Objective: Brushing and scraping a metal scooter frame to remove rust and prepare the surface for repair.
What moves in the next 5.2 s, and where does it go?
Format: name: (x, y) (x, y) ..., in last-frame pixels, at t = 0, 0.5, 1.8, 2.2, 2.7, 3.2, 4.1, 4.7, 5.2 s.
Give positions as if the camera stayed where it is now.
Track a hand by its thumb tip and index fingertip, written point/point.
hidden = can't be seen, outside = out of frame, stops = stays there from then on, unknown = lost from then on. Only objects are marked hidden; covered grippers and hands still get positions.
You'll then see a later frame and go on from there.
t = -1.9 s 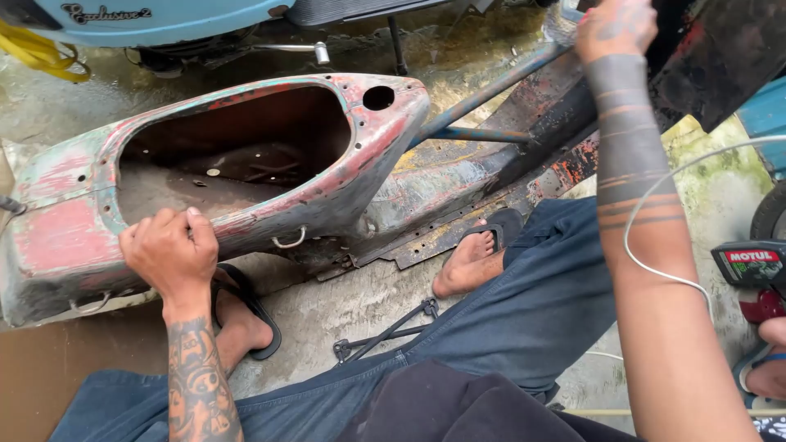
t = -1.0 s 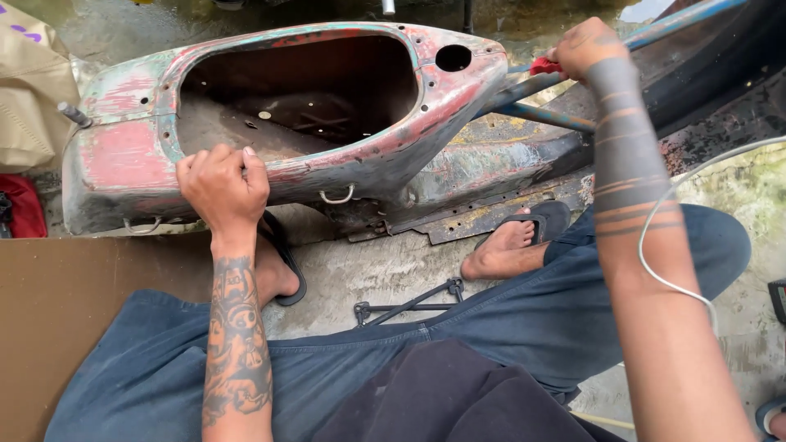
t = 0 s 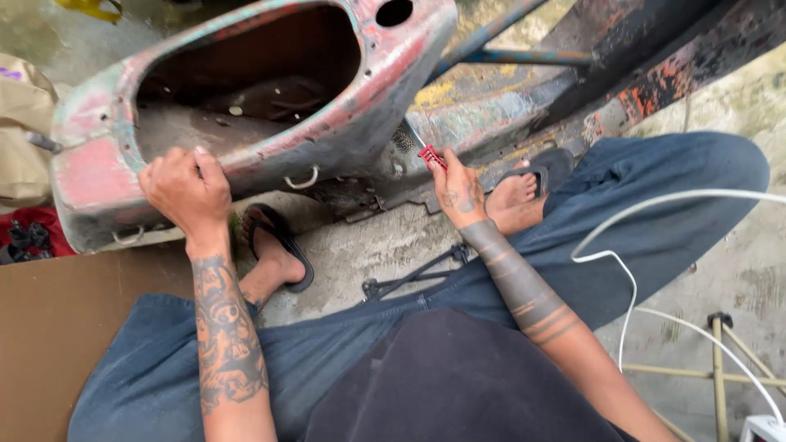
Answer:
wire brush with red handle: (420, 140) (398, 136) (425, 94) (392, 139) (402, 116) (400, 119) (401, 117) (412, 124) (406, 152)
right hand: (436, 163)/(432, 154) (401, 155)/(410, 137) (419, 142)/(421, 129) (394, 173)/(403, 185) (391, 153)/(401, 161) (389, 156)/(396, 165) (390, 161)/(394, 172) (401, 163)/(406, 173) (407, 187)/(420, 195)

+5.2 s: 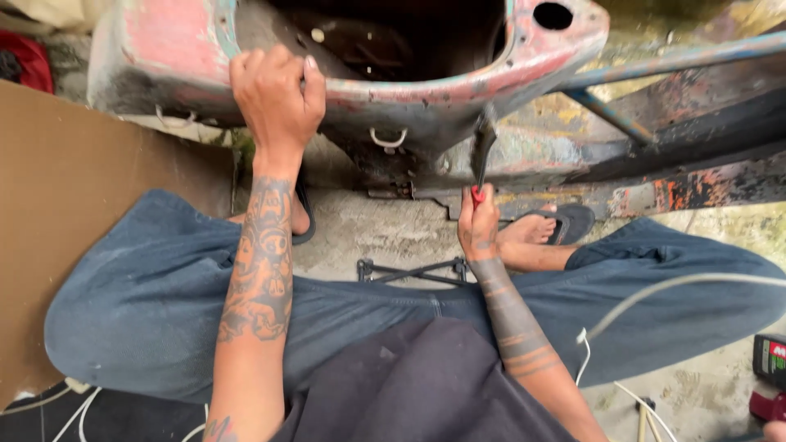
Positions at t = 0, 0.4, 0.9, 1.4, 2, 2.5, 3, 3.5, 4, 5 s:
wire brush with red handle: (483, 157) (492, 146) (481, 148) (486, 146) (505, 136) (506, 126) (498, 132) (529, 117) (468, 130) (477, 147)
right hand: (468, 190)/(476, 203) (474, 181)/(479, 193) (475, 177)/(474, 188) (474, 177)/(472, 189) (496, 163)/(486, 184) (499, 161)/(487, 182) (495, 162)/(487, 193) (512, 150)/(495, 176) (468, 169)/(475, 187) (464, 177)/(459, 188)

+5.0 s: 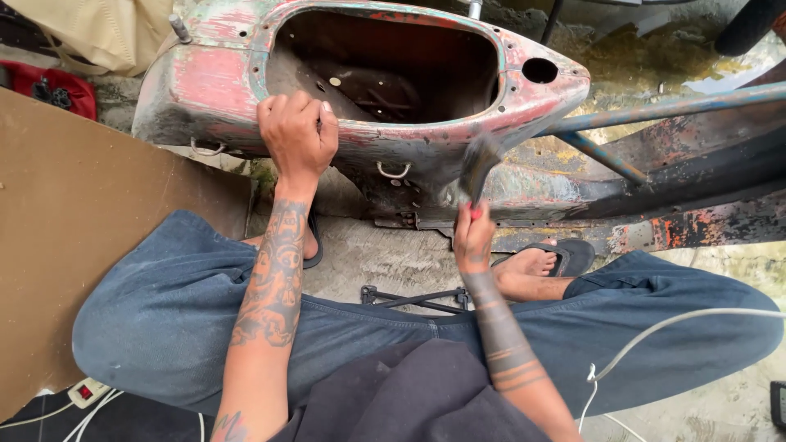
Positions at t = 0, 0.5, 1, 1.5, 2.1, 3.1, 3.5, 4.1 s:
wire brush with red handle: (478, 177) (478, 185) (484, 168) (490, 152) (477, 183) (508, 133) (530, 97) (503, 79)
left hand: (326, 105)/(318, 125) (327, 105)/(317, 124) (325, 102)/(317, 124) (325, 103)/(318, 123) (323, 102)/(317, 126) (337, 104)/(317, 132) (347, 100)/(319, 127) (365, 110)/(337, 116)
right hand: (465, 204)/(461, 215) (456, 213)/(457, 221) (471, 197)/(469, 213) (465, 180)/(462, 196) (460, 205)/(460, 219) (544, 145)/(585, 172) (560, 107)/(597, 127) (527, 89)/(578, 88)

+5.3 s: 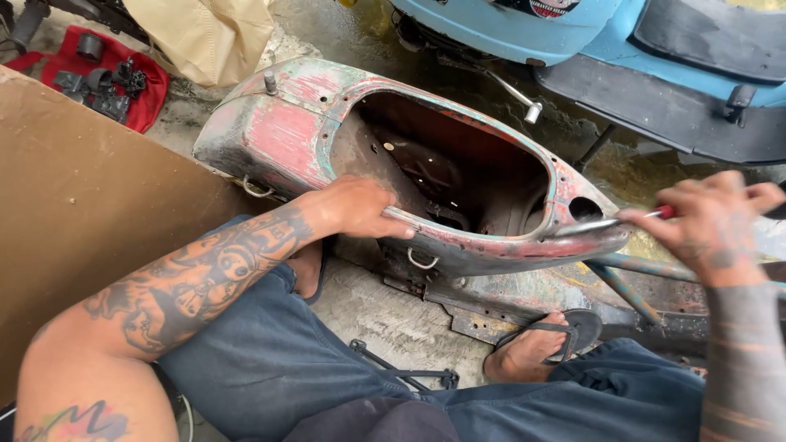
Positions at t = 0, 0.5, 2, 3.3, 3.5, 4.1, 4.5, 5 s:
wire brush with red handle: (604, 225) (583, 233) (602, 219) (560, 239) (605, 217) (630, 205) (624, 207) (594, 221)
right hand: (619, 220)/(659, 218) (597, 230)/(638, 222) (618, 215)/(668, 212) (572, 235)/(612, 224) (620, 211)/(667, 211) (633, 202)/(682, 211) (641, 200)/(683, 216) (612, 216)/(644, 233)

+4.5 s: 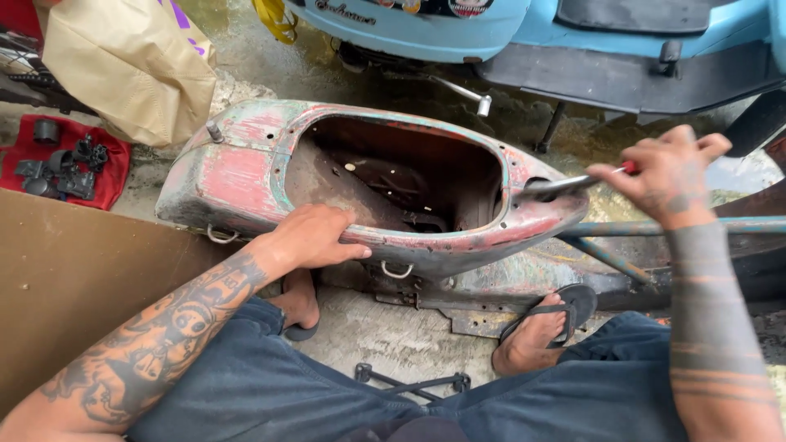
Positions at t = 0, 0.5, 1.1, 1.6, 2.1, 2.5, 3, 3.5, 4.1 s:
wire brush with red handle: (577, 183) (552, 202) (569, 207) (533, 226) (572, 201) (583, 198) (582, 196) (539, 218) (586, 195)
right hand: (589, 173)/(632, 180) (566, 194)/(601, 203) (584, 199)/(610, 196) (546, 216)/(578, 215) (589, 194)/(616, 197) (601, 190)/(630, 203) (602, 188)/(628, 194) (555, 206)/(587, 212) (608, 186)/(639, 197)

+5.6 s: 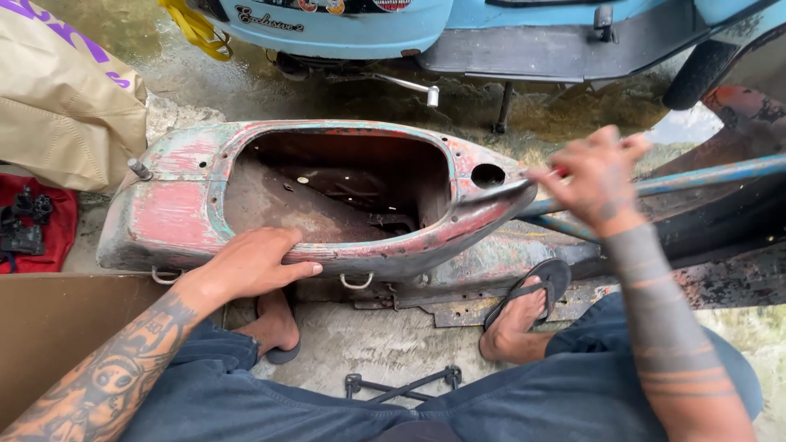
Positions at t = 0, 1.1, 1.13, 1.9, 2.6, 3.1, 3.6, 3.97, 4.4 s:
wire brush with red handle: (511, 187) (481, 210) (475, 218) (463, 266) (462, 276) (496, 193) (500, 206) (449, 269) (423, 286)
left hand: (318, 268)/(282, 261) (319, 268)/(293, 252) (320, 269)/(293, 252) (326, 267)/(289, 244) (335, 261)/(298, 238) (331, 265)/(296, 241) (336, 262)/(291, 246) (336, 262)/(288, 247) (331, 265)/(296, 242)
right hand: (525, 174)/(553, 174) (494, 190)/(531, 195) (499, 191)/(536, 196) (445, 312)/(452, 307) (442, 318)/(462, 315) (481, 239)/(480, 243) (482, 243)/(480, 257) (433, 305)/(431, 314) (405, 317)/(411, 320)

